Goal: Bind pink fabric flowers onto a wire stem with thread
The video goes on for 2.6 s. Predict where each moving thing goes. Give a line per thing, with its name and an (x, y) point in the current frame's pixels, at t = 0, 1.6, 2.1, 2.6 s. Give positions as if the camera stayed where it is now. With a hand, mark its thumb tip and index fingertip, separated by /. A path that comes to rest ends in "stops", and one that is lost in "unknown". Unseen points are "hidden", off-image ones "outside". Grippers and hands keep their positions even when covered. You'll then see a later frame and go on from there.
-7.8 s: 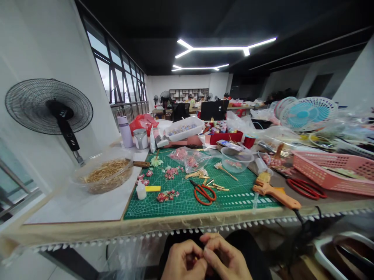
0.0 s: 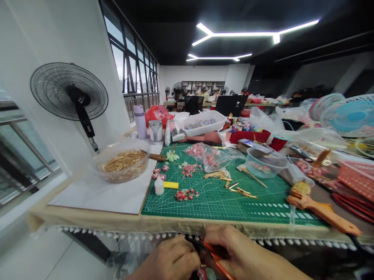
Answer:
red-handled scissors: (212, 254) (214, 248) (215, 251) (187, 211)
pink fabric flower sprig on a stem: (203, 273) hidden hidden (167, 204)
right hand: (210, 264)/(219, 267) (209, 264)/(217, 262) (208, 243)/(210, 255) (161, 205)/(168, 208)

